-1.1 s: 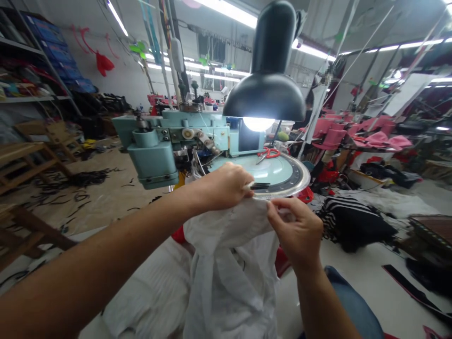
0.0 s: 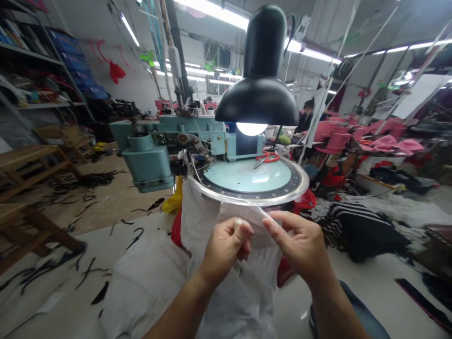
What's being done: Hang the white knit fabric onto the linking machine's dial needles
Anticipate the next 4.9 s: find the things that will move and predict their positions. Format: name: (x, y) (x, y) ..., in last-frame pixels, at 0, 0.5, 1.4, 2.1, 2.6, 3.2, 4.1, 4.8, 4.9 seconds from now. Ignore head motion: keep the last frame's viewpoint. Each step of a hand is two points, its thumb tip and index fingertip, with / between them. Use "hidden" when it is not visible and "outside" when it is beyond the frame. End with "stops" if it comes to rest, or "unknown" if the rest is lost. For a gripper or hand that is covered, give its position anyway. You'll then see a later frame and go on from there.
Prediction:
white knit fabric: (237, 264) (253, 261) (261, 249) (272, 237) (268, 232) (290, 218) (290, 208) (301, 199) (301, 198)
white-handled three-prong tool: (239, 221) (241, 222) (257, 184) (275, 183) (288, 182) (285, 182) (296, 174) stops
left hand: (248, 223)/(250, 238) (253, 218)/(257, 235) (268, 202)/(256, 199) (280, 199)/(273, 196) (292, 198)/(284, 193) (303, 205)/(285, 192) (302, 184)/(295, 184) stops
right hand: (271, 225)/(272, 223) (296, 233)/(286, 235) (311, 240)/(303, 242) (300, 204)/(299, 203) (309, 224)/(307, 228) (314, 207)/(314, 204) (307, 184)/(308, 186) stops

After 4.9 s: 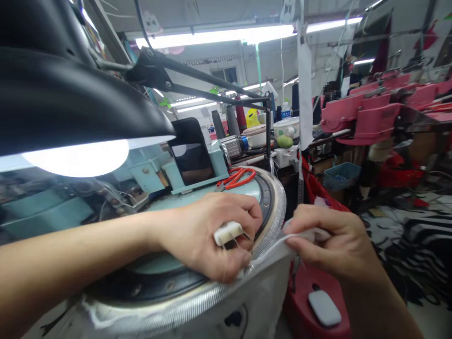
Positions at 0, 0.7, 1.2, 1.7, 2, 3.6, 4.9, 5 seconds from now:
white knit fabric: (240, 306) (263, 272) (271, 261) (274, 262) (276, 262) outside outside outside
white-handled three-prong tool: (231, 234) (251, 219) (261, 201) (259, 203) (260, 203) (248, 185) outside outside
left hand: (247, 268)/(232, 257) (263, 236)/(250, 231) (271, 214)/(261, 212) (272, 219)/(262, 219) (277, 225)/(260, 217) (271, 204)/(241, 215) outside outside
right hand: (285, 240)/(287, 240) (283, 227)/(285, 226) (284, 214)/(286, 213) (286, 211)/(286, 208) (288, 222)/(286, 219) unknown

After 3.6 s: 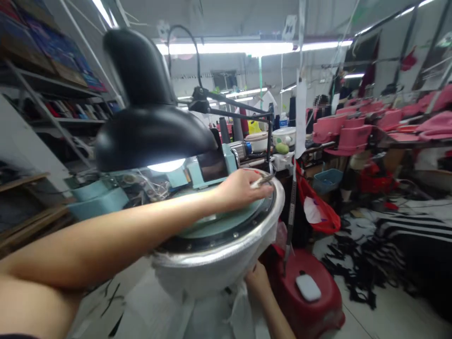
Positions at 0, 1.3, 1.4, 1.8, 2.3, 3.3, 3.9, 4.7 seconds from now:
white knit fabric: (215, 278) outside outside (177, 317) (144, 329) (114, 328) (121, 298) (122, 291)
white-handled three-prong tool: (262, 180) outside outside outside outside (116, 290) (105, 293) (92, 298)
left hand: (277, 192)/(256, 200) outside outside outside outside (120, 288)/(129, 291) (128, 273)/(128, 270) (111, 276)/(130, 266)

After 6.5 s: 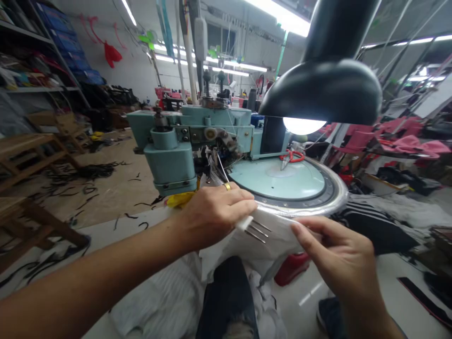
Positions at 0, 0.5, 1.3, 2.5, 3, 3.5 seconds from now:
white knit fabric: (251, 247) (250, 246) (233, 252) (234, 255) (239, 254) (240, 247)
white-handled three-prong tool: (250, 226) (238, 220) (240, 215) (243, 210) (251, 211) (254, 196)
left hand: (249, 208)/(257, 207) (242, 207)/(250, 206) (240, 204)/(249, 205) (244, 205)/(252, 206) (248, 204)/(255, 208) (249, 196)/(252, 204)
right hand: (294, 226)/(292, 224) (283, 233)/(277, 231) (267, 233)/(265, 233) (270, 228)/(268, 224) (296, 232)/(297, 232) (281, 227)/(274, 228)

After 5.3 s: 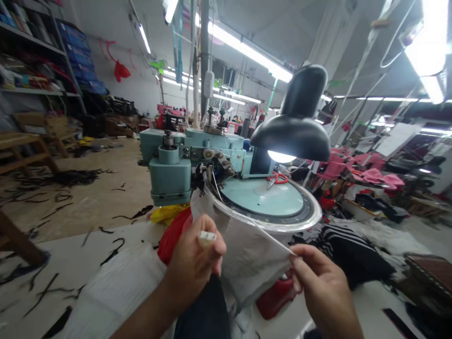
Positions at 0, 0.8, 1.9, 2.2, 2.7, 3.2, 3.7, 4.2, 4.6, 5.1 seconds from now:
white knit fabric: (247, 259) (253, 270) (251, 265) (251, 269) (254, 267) (258, 269) (253, 267) (256, 268) (258, 267) (258, 263)
white-handled three-prong tool: (207, 237) (242, 233) (237, 229) (238, 231) (240, 231) (248, 234) (238, 227) (245, 235) (248, 231) (246, 237)
left hand: (231, 237)/(218, 242) (259, 226)/(254, 246) (254, 228)/(248, 246) (255, 228)/(249, 248) (254, 229)/(253, 246) (265, 230)/(260, 248) (249, 225)/(245, 245) (260, 229)/(255, 249) stops
right hand: (288, 253)/(284, 252) (286, 254)/(280, 254) (267, 236)/(263, 238) (262, 230)/(262, 240) (265, 249)/(263, 239) (285, 250)/(285, 256) (267, 237)/(254, 242) (271, 231)/(264, 247) (274, 252)/(269, 238) (272, 233)/(263, 239)

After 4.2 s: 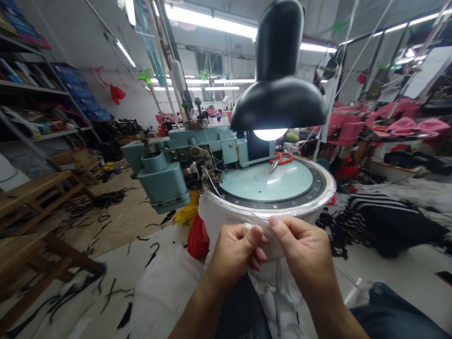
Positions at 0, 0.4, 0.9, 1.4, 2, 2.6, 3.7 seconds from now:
white knit fabric: (263, 259) (265, 258) (264, 253) (261, 255) (274, 255) (266, 252) (263, 257)
white-handled three-prong tool: (248, 227) (251, 222) (249, 229) (251, 225) (260, 227) (247, 230) (244, 223)
left hand: (260, 219)/(263, 238) (264, 219)/(265, 239) (260, 221)/(266, 239) (266, 222)/(266, 247) (274, 222)/(279, 240) (258, 229)/(263, 242) (254, 222)/(258, 238)
right hand: (272, 219)/(269, 235) (280, 240)/(274, 225) (275, 221)/(266, 228) (272, 219)/(270, 231) (287, 220)/(282, 220) (298, 241)/(291, 237) (272, 226)/(266, 232)

